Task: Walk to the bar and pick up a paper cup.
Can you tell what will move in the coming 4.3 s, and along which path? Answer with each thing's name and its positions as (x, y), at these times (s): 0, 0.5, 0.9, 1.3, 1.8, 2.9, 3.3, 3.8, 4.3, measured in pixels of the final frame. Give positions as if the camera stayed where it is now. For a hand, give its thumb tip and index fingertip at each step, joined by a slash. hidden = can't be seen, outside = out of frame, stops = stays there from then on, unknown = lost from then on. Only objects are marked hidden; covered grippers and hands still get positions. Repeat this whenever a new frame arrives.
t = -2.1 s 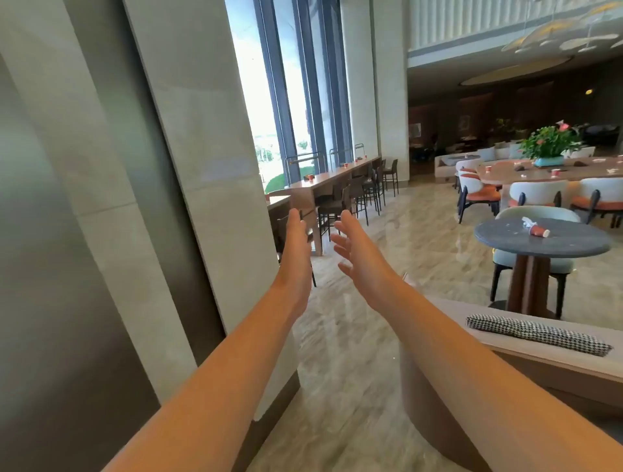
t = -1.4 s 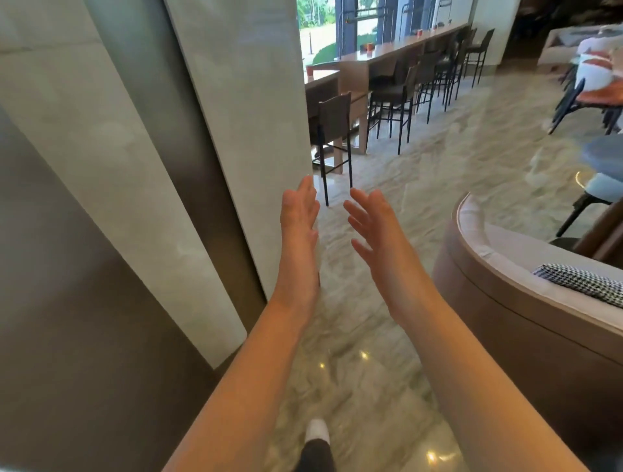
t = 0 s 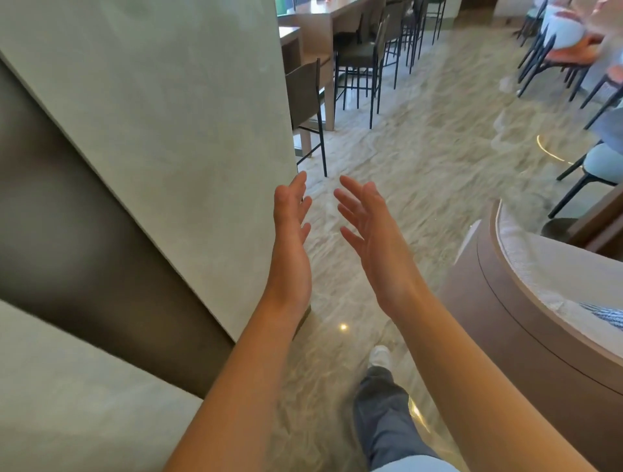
left hand: (284, 190)/(308, 166) (318, 95)/(323, 97) (320, 48)/(330, 48) (305, 38)/(313, 40) (305, 43)/(307, 42) (305, 25)/(296, 33) (280, 20)/(277, 26) (251, 34)/(250, 39) (245, 8)/(237, 14)
right hand: (362, 183)/(339, 171) (368, 82)/(349, 94) (358, 45)/(343, 54) (339, 27)/(329, 39) (321, 28)/(312, 36) (338, 25)/(320, 37) (309, 25)/(300, 30) (278, 36)/(269, 43) (264, 12)/(253, 17)

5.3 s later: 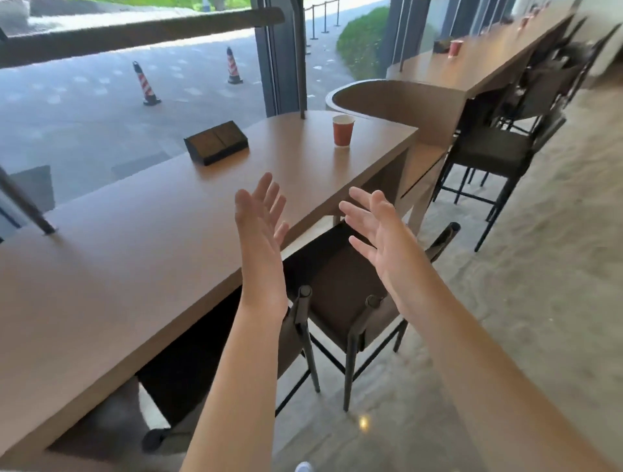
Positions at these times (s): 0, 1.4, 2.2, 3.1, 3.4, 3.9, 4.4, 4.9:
left hand: (246, 195)/(272, 168) outside outside (435, 85)/(429, 87) (423, 74)/(405, 77) (409, 76)/(379, 82) (384, 71)/(357, 80) (352, 95)/(330, 104)
right hand: (371, 185)/(348, 186) outside outside (493, 82)/(463, 97) (467, 69)/(429, 85) (416, 73)/(396, 81) (392, 70)/(386, 84) (367, 89)/(355, 96)

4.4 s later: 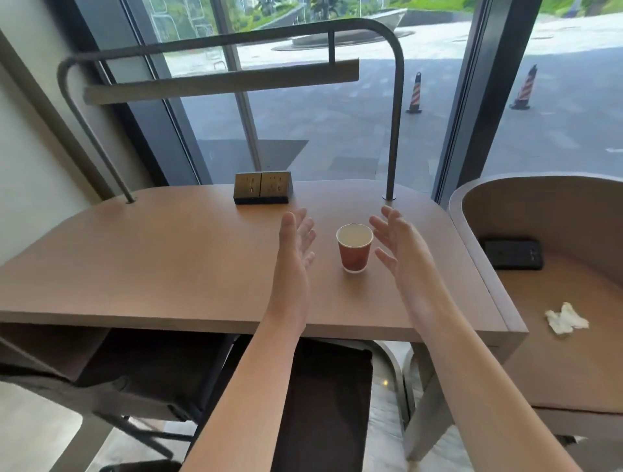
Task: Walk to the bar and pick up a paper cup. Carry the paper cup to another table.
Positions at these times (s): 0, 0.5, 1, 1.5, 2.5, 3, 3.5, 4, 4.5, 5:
red paper cup: (354, 248) (354, 248) (354, 244) (359, 219) (413, 302) (294, 352) outside hidden hidden hidden
left hand: (293, 216)/(307, 203) (341, 215)/(329, 209) (367, 259)/(351, 233) (374, 232)/(358, 209) (440, 326)/(397, 258) (292, 368)/(294, 300) outside/(439, 436) unknown
right hand: (383, 214)/(370, 230) (384, 216)/(386, 214) (393, 235)/(400, 236) (407, 214)/(405, 210) (536, 291)/(479, 259) (409, 361)/(393, 316) outside unknown

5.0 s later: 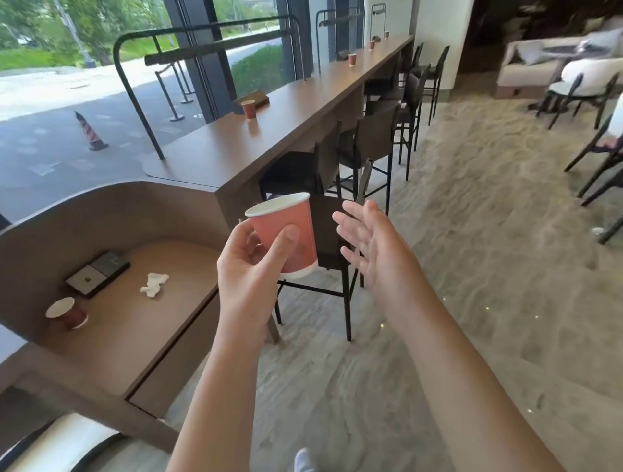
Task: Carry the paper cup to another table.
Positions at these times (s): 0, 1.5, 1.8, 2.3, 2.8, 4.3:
red paper cup: (285, 235) (345, 115) (386, 107) (435, 98) (439, 76) (398, 91)
left hand: (290, 225)/(278, 216) (349, 103)/(340, 102) (389, 95)/(381, 94) (440, 92)/(435, 91) (443, 70)/(439, 72) (409, 83)/(383, 90)
right hand: (366, 204)/(339, 197) (387, 101)/(374, 109) (428, 93)/(411, 103) (477, 88)/(462, 97) (466, 69)/(460, 77) (410, 86)/(402, 89)

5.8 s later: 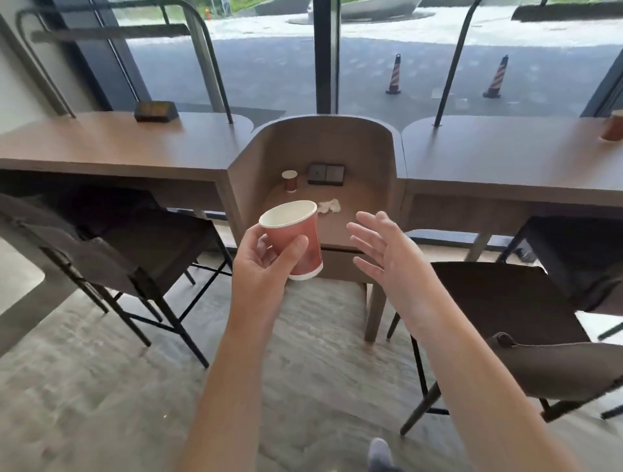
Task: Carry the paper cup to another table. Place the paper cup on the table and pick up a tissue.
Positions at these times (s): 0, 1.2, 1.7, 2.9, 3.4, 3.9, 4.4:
red paper cup: (294, 239) (284, 136) (283, 103) (285, 128) (282, 147) (288, 161) (290, 169)
left hand: (308, 239)/(285, 220) (290, 131)/(275, 131) (286, 96)/(278, 99) (289, 128)/(282, 124) (288, 150)/(278, 142) (292, 164)/(283, 157) (295, 172)/(286, 166)
right hand: (373, 216)/(356, 211) (328, 118)/(318, 120) (315, 90)/(313, 92) (305, 118)/(305, 123) (301, 122)/(302, 129) (306, 128)/(307, 133) (309, 130)/(306, 133)

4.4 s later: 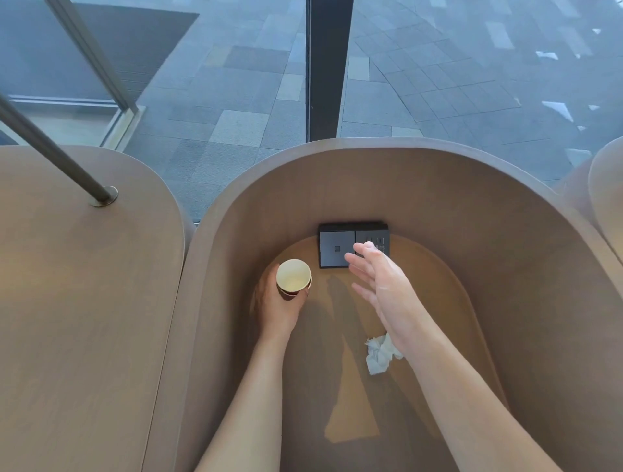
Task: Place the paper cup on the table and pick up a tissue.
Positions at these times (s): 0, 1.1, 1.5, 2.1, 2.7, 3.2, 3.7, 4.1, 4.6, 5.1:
red paper cup: (293, 277) (312, 285) (355, 265) (505, 280) (586, 291) (589, 276) (542, 274) (508, 295) (510, 303) (528, 308)
red paper cup: (294, 288) (314, 293) (352, 273) (468, 280) (537, 289) (546, 277) (514, 280) (491, 301) (494, 311) (509, 315)
crumpled white tissue: (383, 352) (383, 352) (383, 352) (383, 352) (383, 352) (383, 352) (383, 352) (383, 352) (383, 352) (399, 362)
left hand: (306, 288)/(280, 264) (325, 299)/(301, 279) (365, 274)/(335, 248) (566, 279)/(452, 214) outside/(523, 245) (503, 249)/(483, 239) (394, 248)/(415, 263) (381, 297)/(401, 326) (381, 309)/(396, 343) (399, 325)/(398, 357)
right hand: (364, 246)/(352, 243) (403, 261)/(384, 259) (451, 246)/(422, 240) (606, 256)/(558, 241) (604, 320)/(578, 274) (597, 298)/(580, 254) (542, 300)/(539, 263) (507, 315)/(509, 287) (509, 323)/(513, 296) (528, 328)/(530, 300)

